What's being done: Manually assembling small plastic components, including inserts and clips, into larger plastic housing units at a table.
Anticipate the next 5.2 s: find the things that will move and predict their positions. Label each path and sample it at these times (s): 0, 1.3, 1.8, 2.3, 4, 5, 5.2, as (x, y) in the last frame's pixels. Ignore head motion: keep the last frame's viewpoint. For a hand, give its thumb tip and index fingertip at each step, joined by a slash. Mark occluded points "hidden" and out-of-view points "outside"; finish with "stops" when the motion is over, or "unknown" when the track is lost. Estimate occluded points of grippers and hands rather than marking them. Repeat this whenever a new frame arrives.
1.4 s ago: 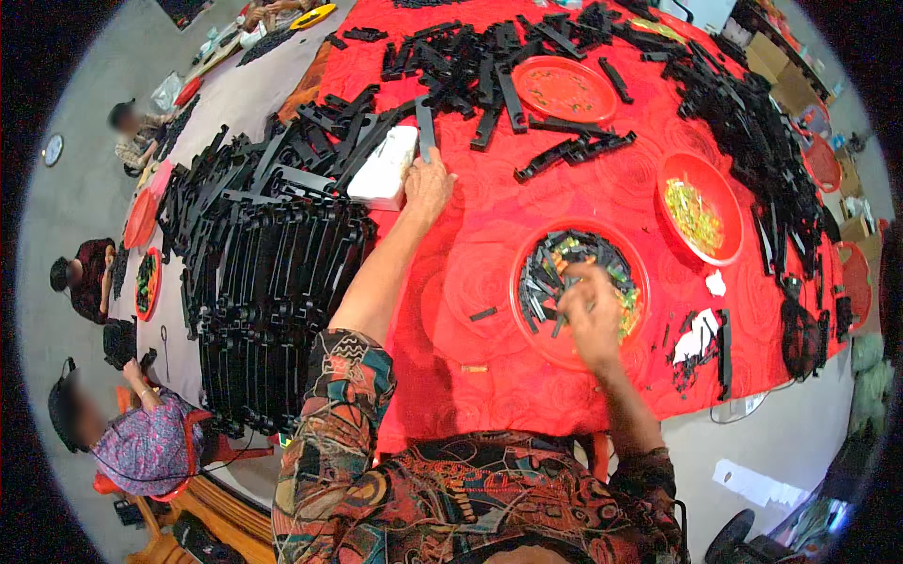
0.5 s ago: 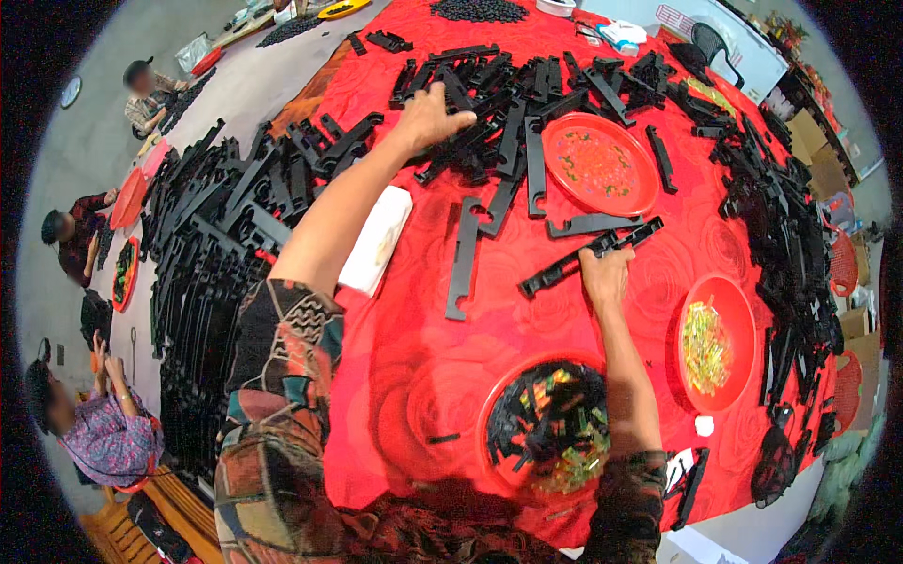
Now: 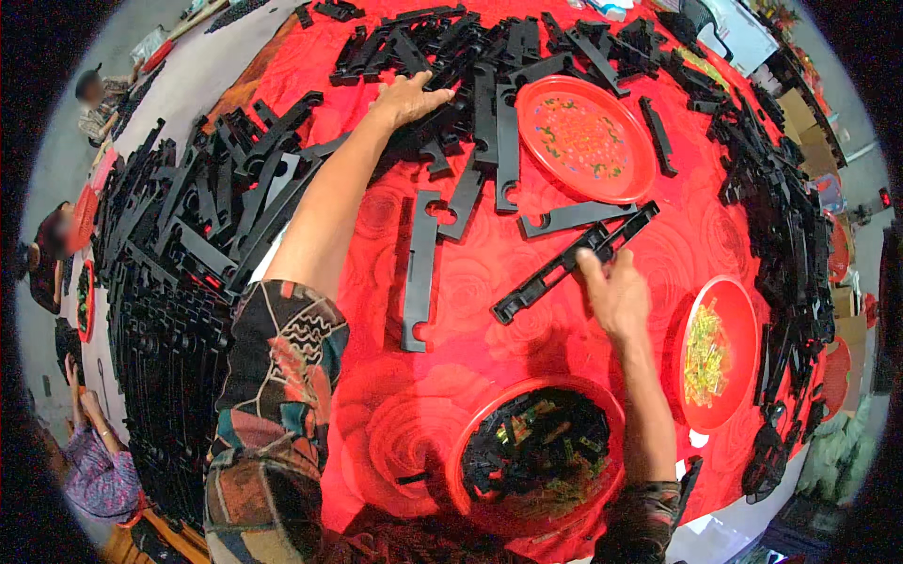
bunch of black plastic housings: (459, 106) (477, 211) (477, 211) (477, 211) (465, 321) (499, 305) (506, 285)
left hand: (452, 96)/(425, 72) (440, 105)/(404, 90) (459, 87)/(422, 59) (464, 88)/(449, 54) (463, 231)/(430, 203) (522, 188)/(519, 203) (558, 177)/(562, 180)
right hand: (582, 258)/(617, 264) (628, 172)/(652, 177) (533, 99)/(574, 108) (516, 97)/(535, 76) (586, 240)/(613, 251) (537, 221)/(535, 230) (552, 211)/(548, 203)

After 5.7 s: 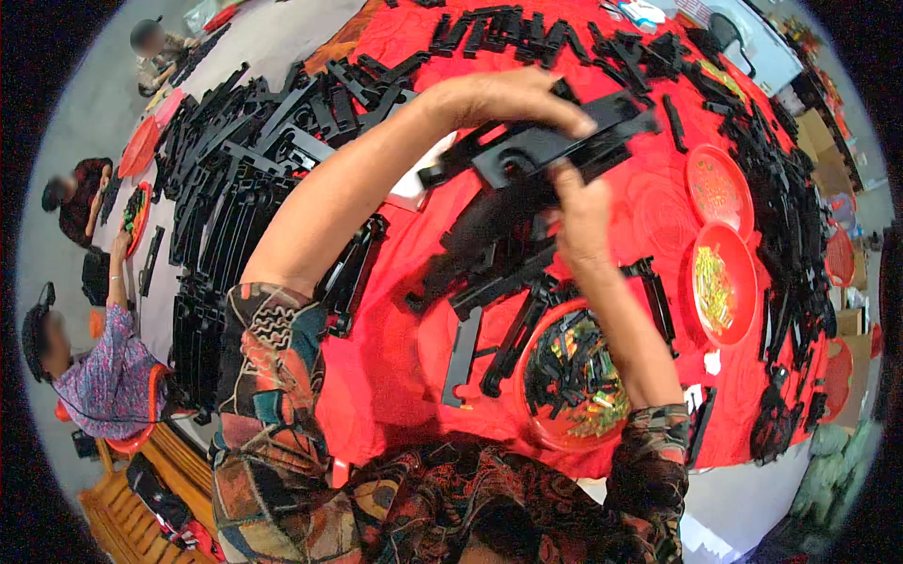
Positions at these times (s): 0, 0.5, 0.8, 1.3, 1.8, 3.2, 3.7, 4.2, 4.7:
white tissue pack: (418, 178) (418, 178) (418, 178) (408, 139) (416, 141) (636, 200) (654, 201) stops
bunch of black plastic housings: (522, 183) (486, 249) (479, 250) (451, 239) stops
long black plastic housing: hidden (560, 125) (560, 125) (560, 125) (560, 125) (562, 125) (539, 138) (521, 160) (521, 160)
long black plastic housing: (656, 299) (656, 299) (648, 272) (564, 220) (535, 199) hidden hidden hidden hidden
bunch of black plastic housings: hidden hidden hidden (357, 99) (357, 99) (357, 99) (357, 99) (357, 99) (370, 114)
left hand: (583, 136)/(574, 137) (513, 222)/(516, 169) (497, 233)/(488, 172) (423, 172)/(403, 158) (420, 168)/(387, 144) (556, 132)/(571, 120) (555, 158)/(554, 146) (491, 97)/(463, 80) (409, 69)/(383, 71)
right hand: (546, 159)/(549, 150) (592, 252)/(603, 252) (654, 288)/(663, 280) (580, 252)/(598, 228) (529, 265)/(541, 257) (656, 175)/(666, 173) (597, 166)/(607, 169) (595, 171)/(604, 170) (598, 175)/(605, 173)

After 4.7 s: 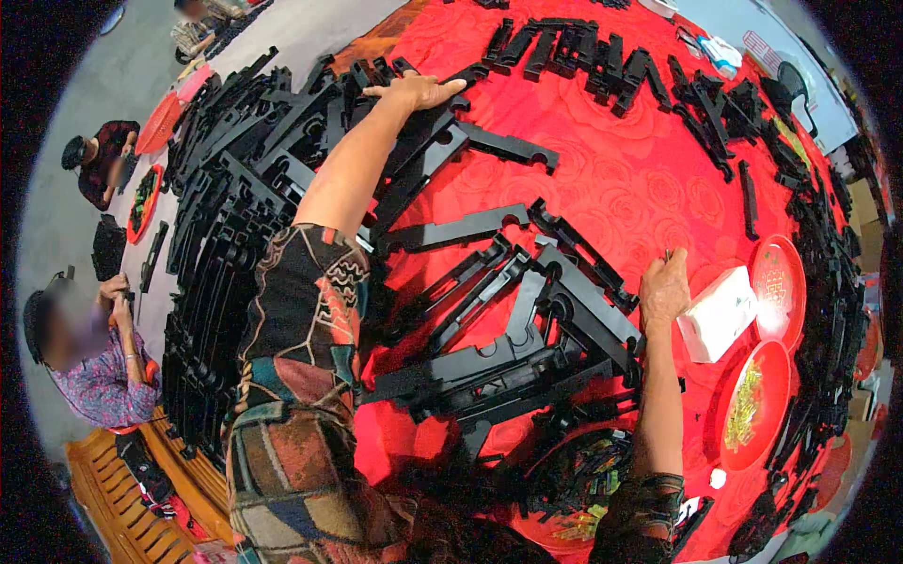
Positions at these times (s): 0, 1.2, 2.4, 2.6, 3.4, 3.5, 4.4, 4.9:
bunch of black plastic housings: (409, 134) (374, 133) (386, 114) (387, 115) (410, 143) (418, 146) (469, 216) (468, 261)
left hand: (464, 86)/(432, 80) (357, 106)/(329, 95) (375, 115)/(360, 79) (390, 113)/(386, 80) (450, 79)/(422, 66) (448, 88)/(427, 76) (540, 152)/(531, 119) (532, 251)/(503, 214)

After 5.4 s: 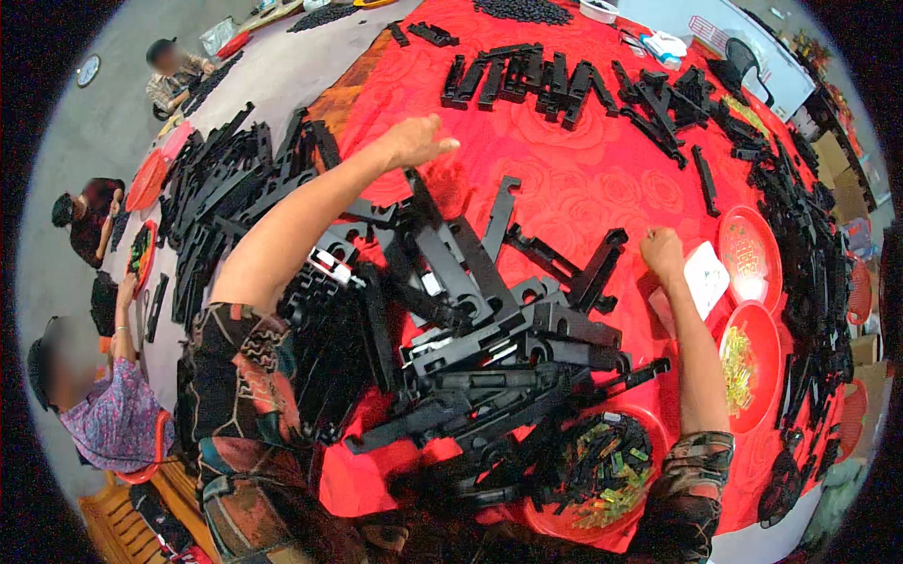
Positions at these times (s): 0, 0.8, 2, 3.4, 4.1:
long black plastic housing: (454, 80) (454, 80) (463, 93) (608, 211) hidden
long black plastic housing: hidden (575, 89) (579, 120) (632, 231) hidden
left hand: (454, 147)/(432, 129) (471, 117)/(456, 87) (478, 120)/(473, 118) (524, 206)/(513, 191) (421, 485)/(409, 477)
right hand: (646, 236)/(650, 232) (562, 127)/(569, 114) (570, 137)/(587, 136) (639, 258)/(642, 231) (625, 442)/(626, 422)

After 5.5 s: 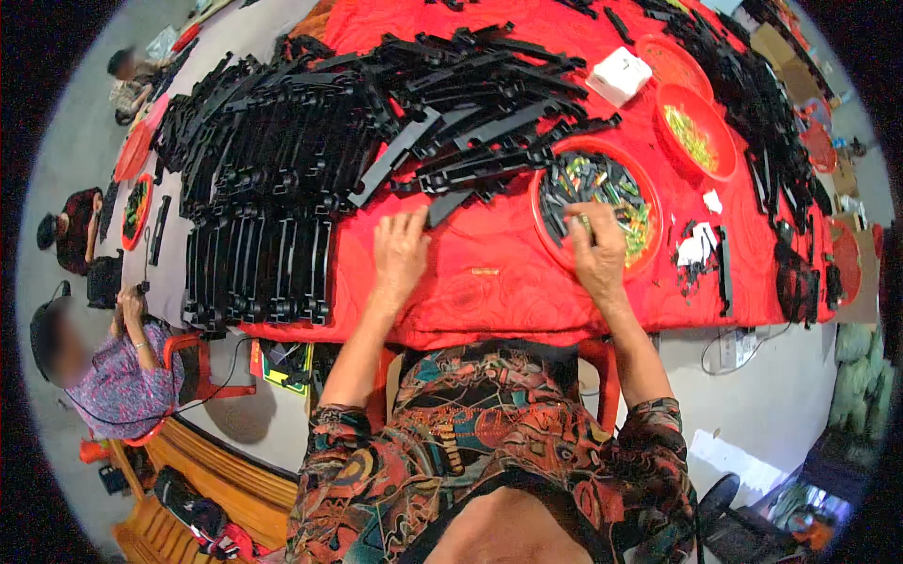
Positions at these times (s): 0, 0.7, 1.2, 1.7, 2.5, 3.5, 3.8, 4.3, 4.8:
long black plastic housing: (483, 171) (483, 171) (483, 171) (483, 171) (483, 171) (483, 171) (483, 171) (484, 182) (475, 221)
small metal tweezers: (587, 228) (607, 245) (626, 235) (623, 221) (570, 271) (523, 285) (522, 288) (523, 287) (539, 291)
left hand: (425, 239)/(421, 208) (427, 249)/(426, 228) (464, 279)/(464, 267) (464, 287)/(463, 267) (492, 333)/(498, 321) (498, 329)/(498, 320) (502, 330)/(499, 321) (469, 196)/(473, 171) (454, 233)/(453, 208)
right hand: (575, 220)/(573, 210) (599, 244)/(602, 240) (617, 237)/(625, 234) (618, 228)/(624, 214) (560, 266)/(559, 255) (516, 282)/(523, 277) (516, 286)/(520, 280) (519, 284)/(523, 276) (527, 286)/(532, 280)

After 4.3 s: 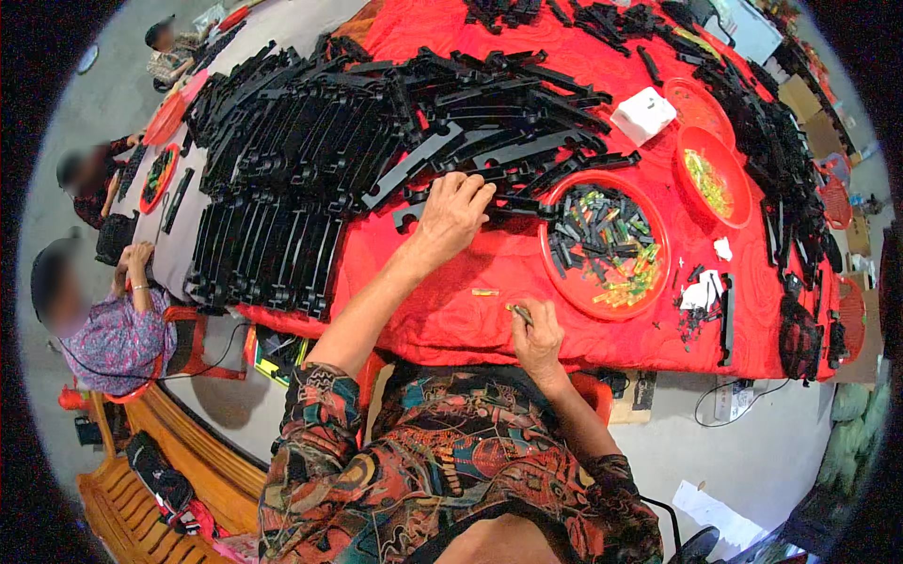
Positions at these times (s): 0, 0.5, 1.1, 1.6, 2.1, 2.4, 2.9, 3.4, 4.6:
long black plastic housing: (497, 203) (485, 241) (476, 268) (478, 271) (478, 269) (478, 269) (479, 271) (473, 267) (479, 279)
small metal tweezers: (523, 314) (539, 321) (546, 292) (498, 277) (501, 270) (499, 272) (487, 284) hidden (504, 258)
small adhesive pad strip: (509, 306) (518, 310) (516, 278) (473, 265) (471, 263) (474, 263) (474, 265) hidden hidden
left hand: (482, 216)/(489, 192) (462, 251)/(464, 226) (452, 280)/(449, 257) (453, 285)/(454, 264) (455, 283)/(455, 263) (455, 279)/(460, 261) (456, 278)/(463, 264) (449, 275)/(458, 263) (456, 286)/(468, 276)
right hand: (520, 312)/(525, 304) (527, 314)/(532, 309) (529, 282)/(535, 278) (488, 269)/(494, 266) (488, 259)/(493, 261) (487, 264)/(491, 264) (485, 282)/(486, 265) (485, 281)/(479, 264) (516, 237)/(488, 254)

